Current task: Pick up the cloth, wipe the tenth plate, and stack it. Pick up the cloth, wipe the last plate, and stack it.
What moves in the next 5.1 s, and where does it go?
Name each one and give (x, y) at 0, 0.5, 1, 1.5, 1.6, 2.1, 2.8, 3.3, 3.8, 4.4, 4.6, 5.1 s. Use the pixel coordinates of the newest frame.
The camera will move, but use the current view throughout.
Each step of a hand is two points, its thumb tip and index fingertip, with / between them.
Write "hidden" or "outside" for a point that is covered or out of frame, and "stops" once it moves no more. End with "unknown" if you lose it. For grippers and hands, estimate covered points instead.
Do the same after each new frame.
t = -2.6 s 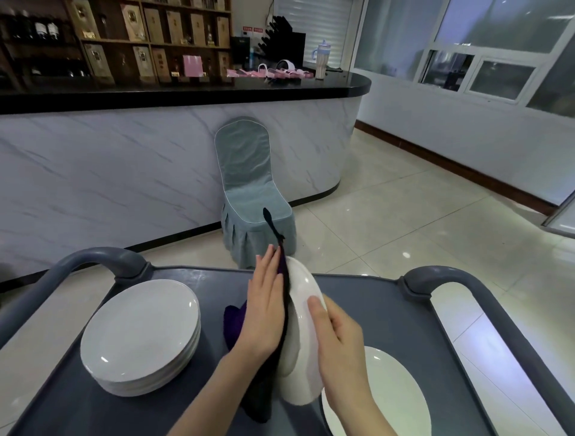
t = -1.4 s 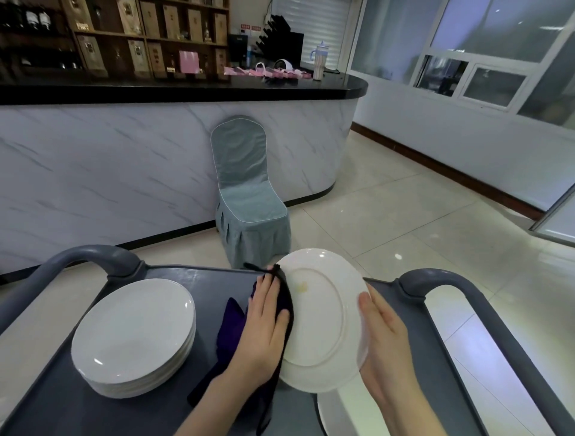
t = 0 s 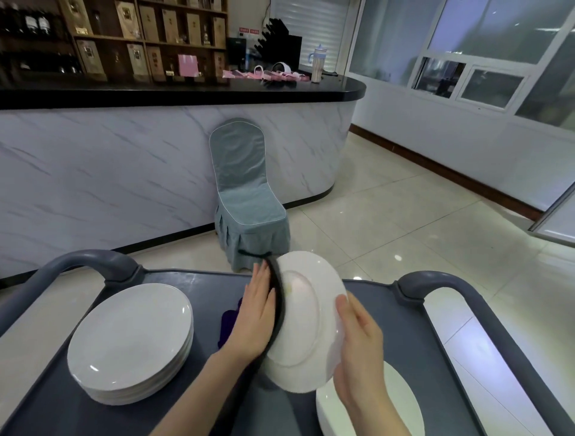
white plate: (304, 322) (308, 319) (305, 316) (294, 324) (288, 321) (209, 317) (140, 332) (143, 336) (129, 333) stops
white plate: (377, 411) (377, 411) (377, 411) (377, 411) (377, 411) (377, 411) (377, 411) (377, 411) (377, 411) (371, 415) (372, 415) (363, 391)
dark purple cloth: (252, 328) (247, 350) (245, 353) (244, 359) (252, 367) (245, 376) stops
left hand: (271, 287)/(266, 260) (280, 311)/(279, 284) (274, 316)/(273, 285) (267, 338)/(265, 309) (256, 343)/(261, 330) (160, 319)/(157, 303) (81, 348)/(68, 321) (86, 361)/(66, 337) (172, 346)/(178, 332) (331, 402)/(328, 380) (325, 408)/(323, 379) (319, 392)/(314, 362)
right hand: (335, 299)/(320, 293) (335, 294)/(319, 294) (331, 294)/(316, 288) (315, 300)/(298, 299) (305, 299)/(289, 294) (174, 367)/(160, 336) (166, 343)/(184, 311) (168, 341)/(186, 306) (254, 351)/(249, 336) (399, 434)/(411, 399) outside/(407, 399) (389, 393)/(396, 365)

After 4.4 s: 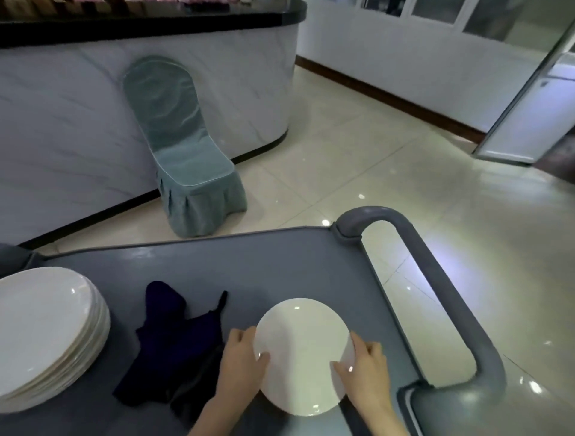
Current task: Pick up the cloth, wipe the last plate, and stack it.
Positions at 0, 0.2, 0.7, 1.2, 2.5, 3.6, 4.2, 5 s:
white plate: (304, 357) (301, 356) (288, 337) (261, 330) (255, 309) (235, 314) (243, 308) (252, 306)
dark purple cloth: (175, 352) (175, 352) (175, 352) (174, 351) (204, 322) (175, 322) (174, 325) (182, 338)
left hand: (265, 353)/(263, 332) (261, 360)/(259, 333) (245, 350)/(239, 322) (165, 301)/(159, 292) (210, 338)/(217, 314) (205, 305)/(204, 268) (204, 303)/(204, 266) (210, 374)/(224, 335)
right hand: (333, 366)/(345, 333) (339, 373)/(342, 333) (319, 334)/(326, 306) (288, 309)/(285, 290) (282, 291)/(283, 269) (271, 282)/(261, 268) (278, 276)/(272, 262) (293, 281)/(281, 269)

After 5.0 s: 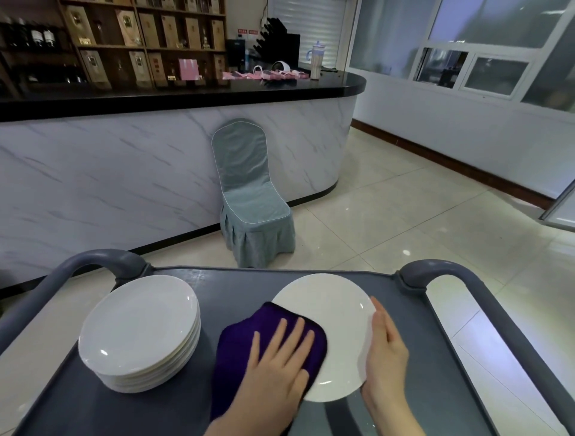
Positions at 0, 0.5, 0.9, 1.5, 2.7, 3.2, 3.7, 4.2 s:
white plate: (323, 337) (322, 338) (314, 363) (311, 349) (306, 318) (320, 345) (319, 354) (312, 356)
dark purple cloth: (265, 355) (255, 344) (264, 339) (251, 353) (245, 339) (250, 346) (252, 347) (259, 338)
left hand: (298, 388)/(306, 357) (289, 340)/(297, 308) (315, 319)/(319, 284) (287, 289)/(288, 292) (259, 284)/(266, 278) (277, 297)/(289, 295) (292, 299)/(295, 303) (303, 298)/(303, 301)
right hand: (376, 315)/(367, 302) (377, 312)/(369, 299) (333, 325)/(330, 311) (333, 308)/(325, 287) (345, 301)/(356, 282) (350, 295)/(340, 288) (340, 300)/(332, 294) (323, 299)/(312, 296)

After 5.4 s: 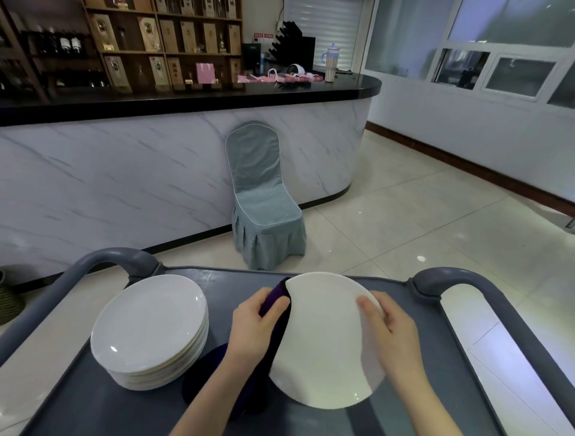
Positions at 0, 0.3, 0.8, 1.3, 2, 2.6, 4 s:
white plate: (325, 340) (323, 358) (312, 318) (318, 318) (309, 315) (312, 354) (304, 366)
dark purple cloth: (256, 355) (263, 351) (249, 349) (251, 349) (246, 345) (251, 347) (264, 335)
left hand: (284, 299)/(281, 311) (316, 314)/(309, 310) (265, 291)/(268, 298) (265, 291)/(272, 291) (262, 287)/(268, 282) (291, 300)/(294, 299) (290, 312)/(292, 313)
right hand: (361, 299)/(354, 298) (324, 306)/(321, 310) (355, 301)/(354, 299) (357, 288)/(349, 289) (347, 280)/(341, 293) (311, 298)/(329, 315) (307, 312)/(317, 329)

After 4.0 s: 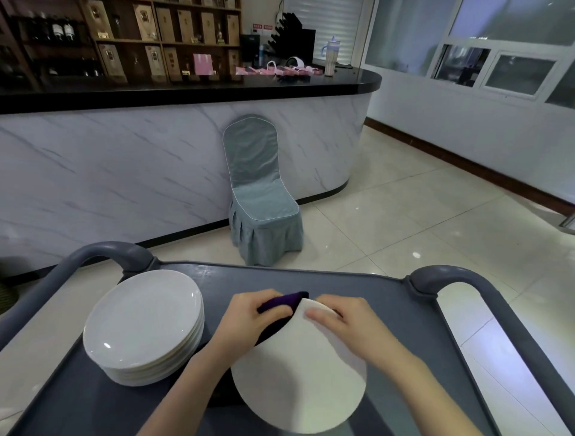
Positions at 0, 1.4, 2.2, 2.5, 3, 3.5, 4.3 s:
white plate: (300, 365) (309, 318) (305, 325) (322, 306) (330, 289) (336, 287) (329, 303)
dark purple cloth: (261, 333) (254, 321) (251, 330) (242, 345) (250, 350) (265, 356) (263, 358)
left hand: (287, 309)/(289, 311) (298, 288)/(295, 254) (293, 282)/(298, 251) (278, 321)/(275, 283) (295, 337)/(291, 298) (314, 356)/(322, 310) (313, 339)/(315, 300)
right hand: (304, 310)/(314, 327) (323, 292)/(316, 276) (331, 292)/(319, 274) (364, 281)/(353, 263) (373, 274)/(364, 259) (376, 276)/(370, 258) (361, 286)/(358, 269)

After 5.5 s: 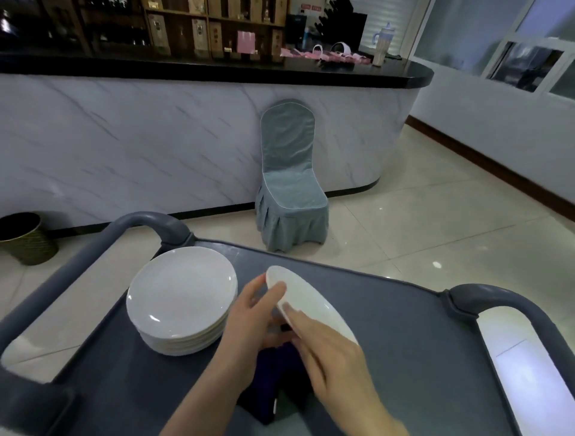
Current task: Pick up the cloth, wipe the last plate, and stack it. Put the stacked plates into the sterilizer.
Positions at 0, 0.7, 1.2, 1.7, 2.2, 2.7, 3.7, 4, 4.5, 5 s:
white plate: (310, 308) (176, 295) (181, 295) (182, 292) (179, 291) (173, 282) hidden hidden hidden hidden
stack of white plates: (182, 306) (182, 306) (182, 306) (184, 298) (181, 297) (175, 288) hidden hidden hidden hidden
left hand: (280, 283)/(277, 274) (135, 291)/(120, 265) (141, 297)/(129, 271) (147, 293)/(140, 266) (139, 294)/(137, 264) (131, 283)/(130, 250) outside unknown
right hand: (297, 340)/(285, 304) (220, 280)/(222, 262) (220, 283)/(227, 262) (216, 282)/(230, 262) (212, 284)/(230, 261) (212, 282)/(227, 253) unknown

